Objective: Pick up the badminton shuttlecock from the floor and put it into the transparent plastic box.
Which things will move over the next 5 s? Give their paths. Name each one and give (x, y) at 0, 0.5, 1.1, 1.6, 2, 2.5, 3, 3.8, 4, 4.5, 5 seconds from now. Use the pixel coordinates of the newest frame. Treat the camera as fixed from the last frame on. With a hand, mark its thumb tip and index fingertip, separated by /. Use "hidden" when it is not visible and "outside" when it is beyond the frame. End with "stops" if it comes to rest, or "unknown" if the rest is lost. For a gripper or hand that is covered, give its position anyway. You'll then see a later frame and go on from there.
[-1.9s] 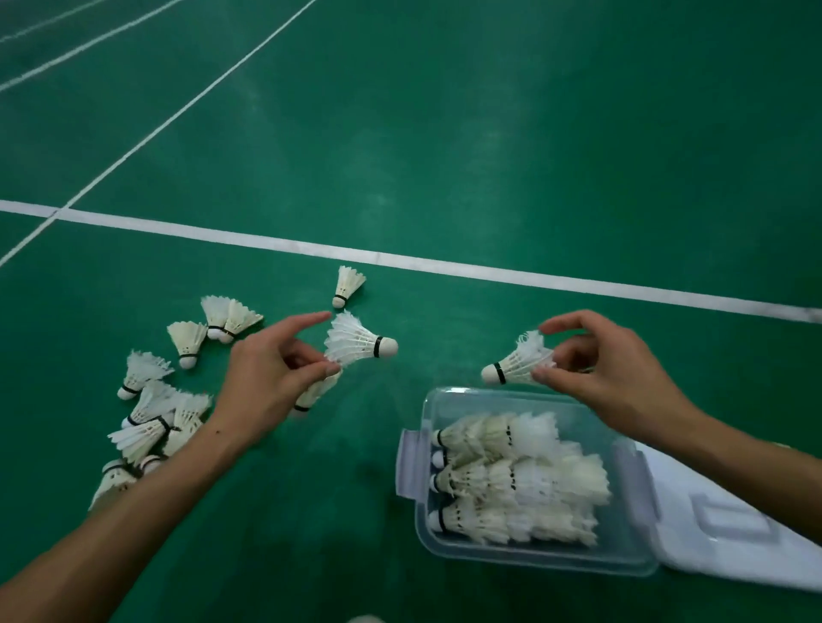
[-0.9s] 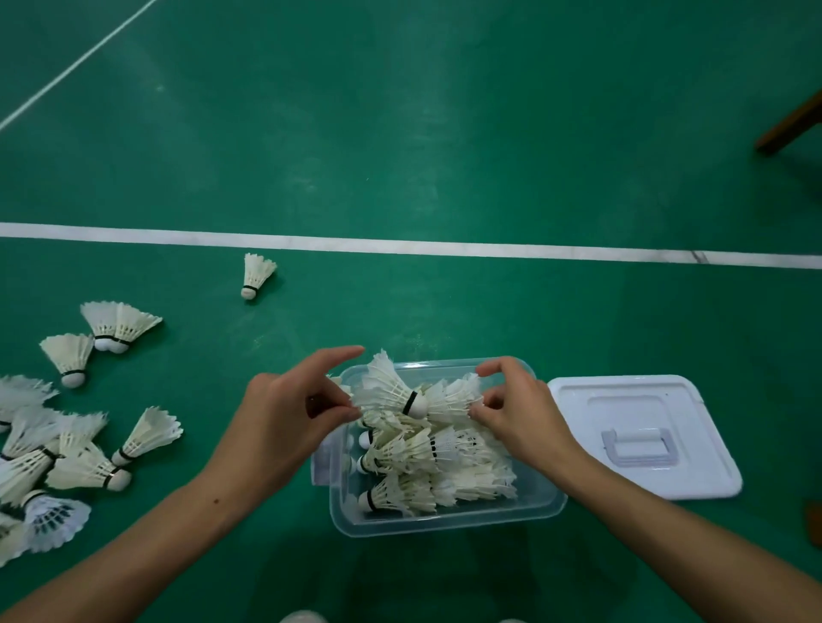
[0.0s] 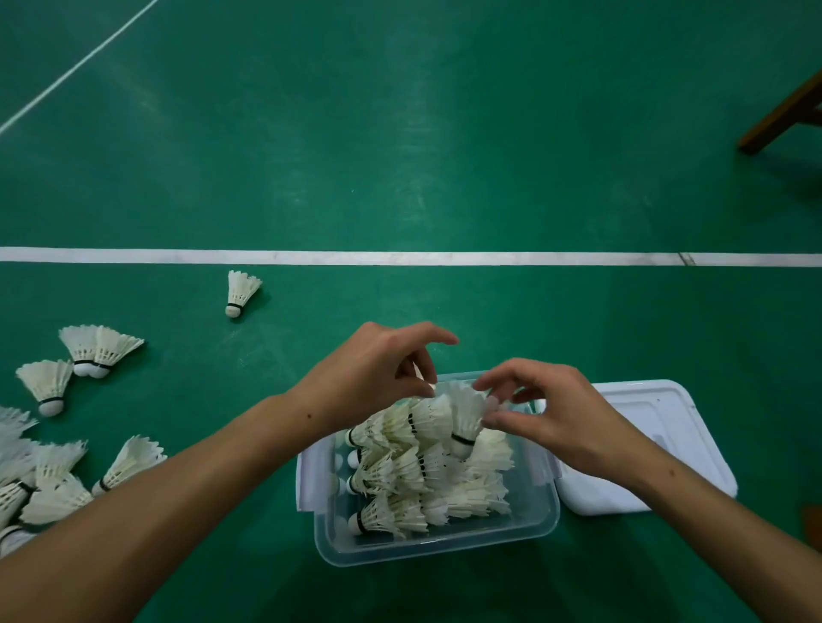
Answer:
white feather shuttlecock: (466, 416) (503, 392) (466, 404) (464, 403) (464, 403) (464, 403) hidden hidden hidden hidden hidden
cream feather shuttlecock: hidden hidden hidden (375, 470) (388, 492) (372, 516) hidden hidden hidden hidden hidden
cream feather shuttlecock: (131, 464) (131, 464) (131, 464) (131, 464) (131, 464) (131, 464) (131, 464) (131, 464) outside (8, 431) (219, 438)
cream feather shuttlecock: (59, 504) (59, 504) (59, 504) (59, 504) (59, 504) (59, 504) (59, 504) (59, 504) (59, 504) (70, 506) (177, 510)
frayed cream shuttlecock: (57, 462) (57, 462) (57, 462) (57, 462) (57, 462) (57, 462) (57, 462) (57, 462) (57, 462) (82, 449) (206, 416)
left hand: (433, 390)/(457, 338) (451, 416)/(474, 354) (429, 425)/(441, 358) (409, 446)/(423, 353) (379, 400)/(371, 343) (332, 416)/(328, 381) (269, 426)/(256, 392) (50, 496)/(13, 458) (65, 484)/(31, 434) (83, 462)/(74, 463) (210, 448)/(202, 440)
right hand: (484, 420)/(478, 388) (506, 402)/(515, 365) (467, 421)/(484, 361) (400, 475)/(401, 412) (407, 499)/(406, 436) (381, 534)/(379, 480) (307, 457)/(314, 415) (102, 465)/(117, 423) (120, 461)/(115, 427) (149, 448)/(141, 414) (301, 421)/(300, 373)

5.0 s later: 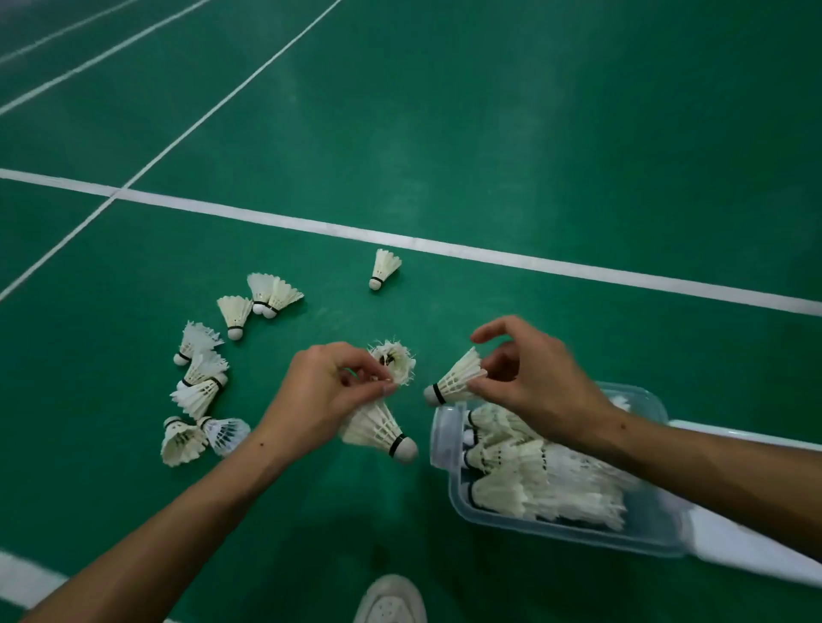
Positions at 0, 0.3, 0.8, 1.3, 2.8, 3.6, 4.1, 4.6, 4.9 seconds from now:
cream feather shuttlecock: (456, 378) (567, 460) (514, 489) hidden hidden hidden hidden hidden hidden
cream feather shuttlecock: (379, 430) (439, 468) (463, 479) (495, 488) (525, 464) (599, 469) (549, 495) hidden hidden
frayed cream shuttlecock: (392, 364) (458, 395) (490, 411) (531, 416) hidden hidden hidden hidden hidden
left hand: (393, 390)/(388, 382) (458, 424)/(453, 417) (485, 438)/(481, 430) (528, 444)/(521, 436) (527, 446)/(555, 388) (519, 484)/(538, 432) (511, 504)/(519, 449) (516, 436)/(491, 392) (368, 420)/(351, 389)
right hand: (470, 386)/(475, 346) (588, 472)/(599, 435) (524, 505)/(533, 465) (574, 460)/(584, 417) (568, 480)/(574, 441) (616, 493)/(626, 475) (562, 506)/(566, 491) (559, 457)/(565, 435) (414, 434)/(413, 408)

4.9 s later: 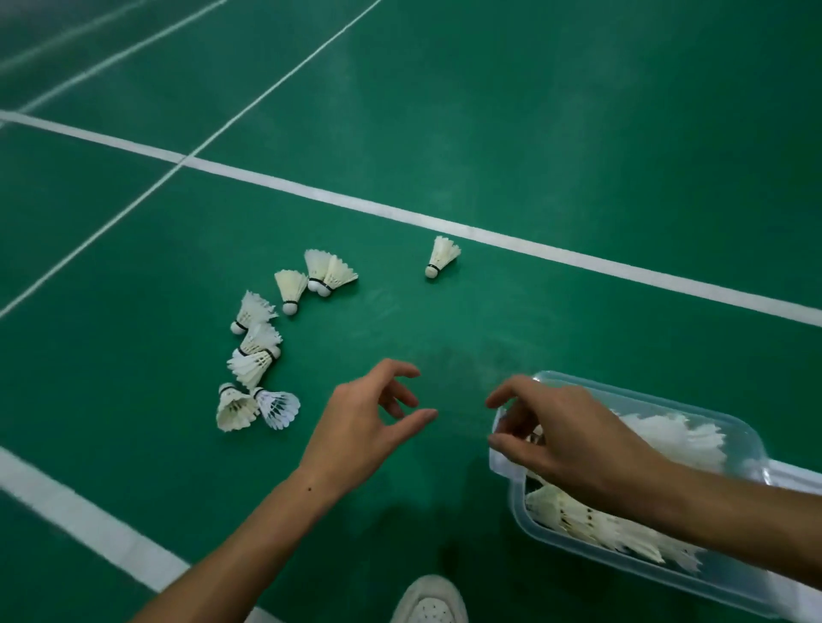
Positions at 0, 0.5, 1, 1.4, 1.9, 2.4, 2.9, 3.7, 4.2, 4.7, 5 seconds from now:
bluish-white shuttlecock: (275, 407) (275, 407) (284, 389) (386, 390) (671, 451) (700, 544) (679, 536) (693, 545) stops
cream feather shuttlecock: (253, 366) (253, 366) (253, 366) (299, 353) (592, 408) (616, 437) (653, 469) (693, 454) (765, 503) (756, 568) (713, 548)
cream feather shuttlecock: (235, 407) (235, 407) (255, 397) (291, 386) (554, 450) (570, 480) (603, 509) (655, 513) (692, 516) (642, 515) (631, 510)
left hand: (435, 415)/(419, 379) (248, 409)/(232, 380) (248, 388)/(264, 356) (280, 367)/(293, 344) (557, 426)/(582, 399) (580, 460)/(610, 431) (630, 474)/(649, 454) (692, 467)/(708, 454) (712, 490)/(731, 458) (663, 492)/(682, 468) (646, 485)/(657, 466)
right hand: (487, 437)/(486, 408) (283, 410)/(300, 393) (283, 382)/(297, 362) (397, 389)/(401, 364) (697, 469)/(717, 438) (713, 549)/(718, 506) (693, 543)/(695, 500) (698, 476)/(699, 454) (811, 501)/(804, 475) (770, 545)/(754, 538) (720, 526)/(712, 517)

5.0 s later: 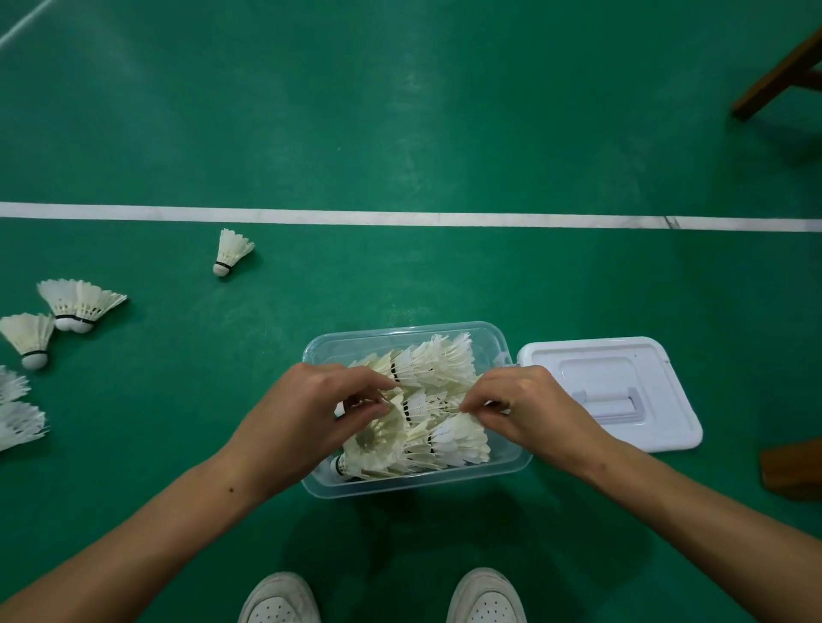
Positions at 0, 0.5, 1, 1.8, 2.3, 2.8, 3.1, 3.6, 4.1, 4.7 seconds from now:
cream feather shuttlecock: (376, 441) (362, 418) (359, 393) (335, 416) stops
frayed white shuttlecock: (18, 425) (18, 425) (18, 425) (18, 425) (18, 425) (18, 425) (5, 428) (4, 415) (40, 393) (241, 391)
frayed white shuttlecock: (10, 385) (10, 385) (10, 385) (10, 385) (10, 385) (10, 385) (10, 385) outside (31, 371) (240, 354)
cream feather shuttlecock: (30, 339) (30, 339) (30, 339) (30, 339) (30, 339) (30, 339) (30, 339) (20, 340) (70, 350) (397, 370)
left hand: (387, 413)/(395, 392) (377, 390)/(377, 391) (361, 347)/(358, 353) (310, 364)/(299, 347) (108, 374)/(81, 355) (27, 446)/outside (7, 434)/(13, 400) (2, 419)/outside (47, 397)/(13, 394) (245, 427)/(208, 411)
right hand: (475, 417)/(465, 413) (483, 412)/(467, 386) (374, 417)/(378, 417) (345, 394)/(357, 369) (217, 327)/(231, 315) (68, 367)/(86, 357) (62, 346)/(75, 340) (30, 339)/(20, 335) (72, 338)/(61, 340) (413, 378)/(402, 347)

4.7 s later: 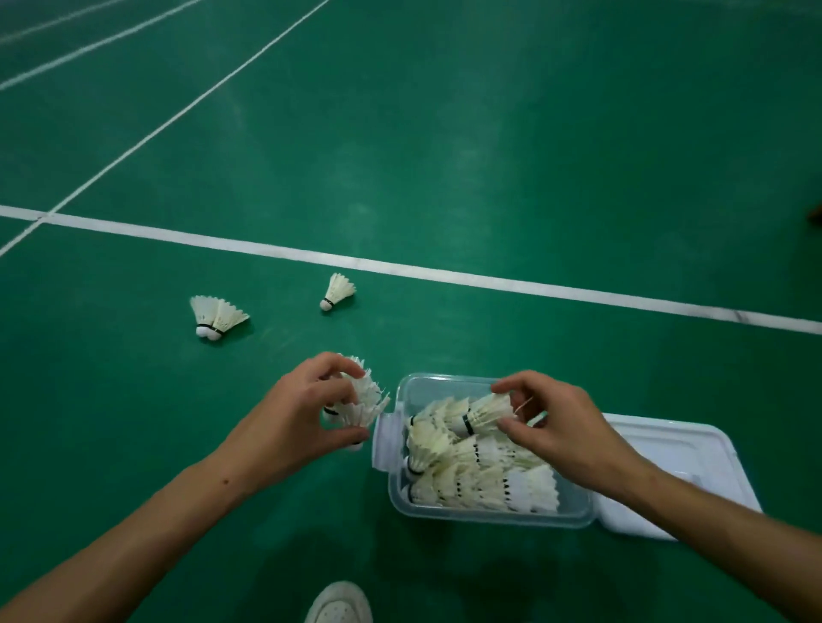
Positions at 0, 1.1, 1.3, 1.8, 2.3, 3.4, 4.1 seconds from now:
frayed white shuttlecock: (360, 409) (430, 401) (444, 396) (481, 396) (471, 433) hidden hidden
frayed white shuttlecock: (356, 379) (413, 368) (433, 373) (411, 351) (433, 379) (504, 388) (484, 454)
left hand: (369, 437)/(345, 419) (431, 429)/(423, 402) (450, 421)/(451, 380) (432, 395)/(425, 342) (439, 401)/(437, 401) (483, 413)/(481, 361) (459, 467)/(464, 427)
right hand: (501, 422)/(495, 395) (464, 436)/(468, 400) (466, 431)/(463, 395) (501, 420)/(504, 413) (475, 446)/(474, 444) (523, 414)/(526, 403) (502, 468)/(505, 468)

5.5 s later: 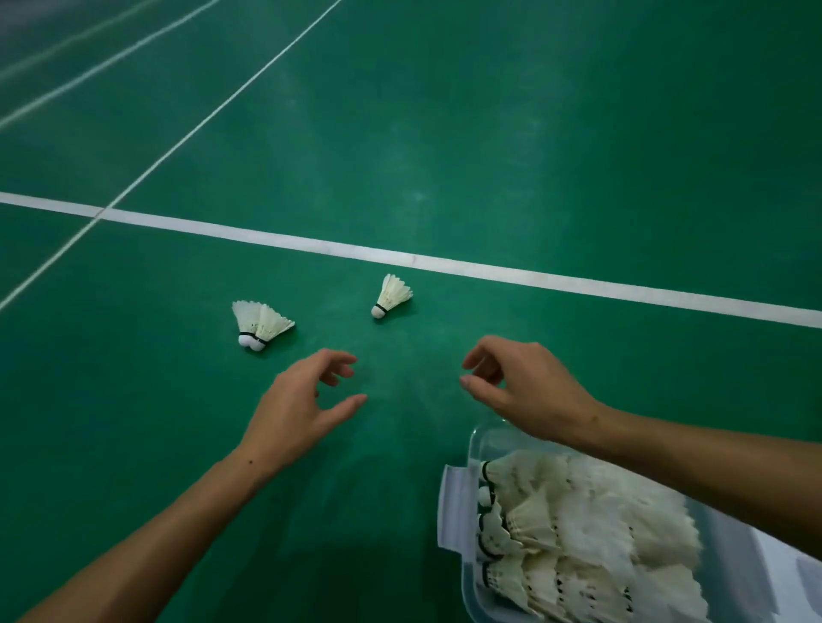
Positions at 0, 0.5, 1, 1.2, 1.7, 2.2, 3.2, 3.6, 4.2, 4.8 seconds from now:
white feather shuttlecock: (247, 321) (257, 330) (266, 338) (322, 350) (474, 505) (511, 557) (591, 533) (626, 523) (644, 518) (700, 553)
cream feather shuttlecock: (270, 326) (270, 326) (291, 320) (342, 324) (515, 446) (552, 494) (661, 534) (801, 545) (668, 554) (744, 608)
cream feather shuttlecock: (390, 295) (390, 295) (386, 320) (423, 342) (609, 454) (672, 558) hidden hidden hidden hidden
left hand: (363, 403)/(355, 367) (277, 329)/(284, 297) (281, 331)/(282, 323) (328, 345)/(332, 339) (503, 482)/(501, 467) (544, 526)/(536, 518) (665, 533)/(641, 510) (652, 540)/(658, 469) (635, 556)/(618, 546) (708, 565)/(696, 548)
right hand: (460, 379)/(469, 370) (403, 288)/(411, 277) (400, 310)/(391, 304) (437, 331)/(432, 326) (641, 467)/(647, 453) (700, 590)/(704, 571) (676, 562)/(677, 529) outside (673, 578)/(680, 571) (789, 615)/(785, 540)

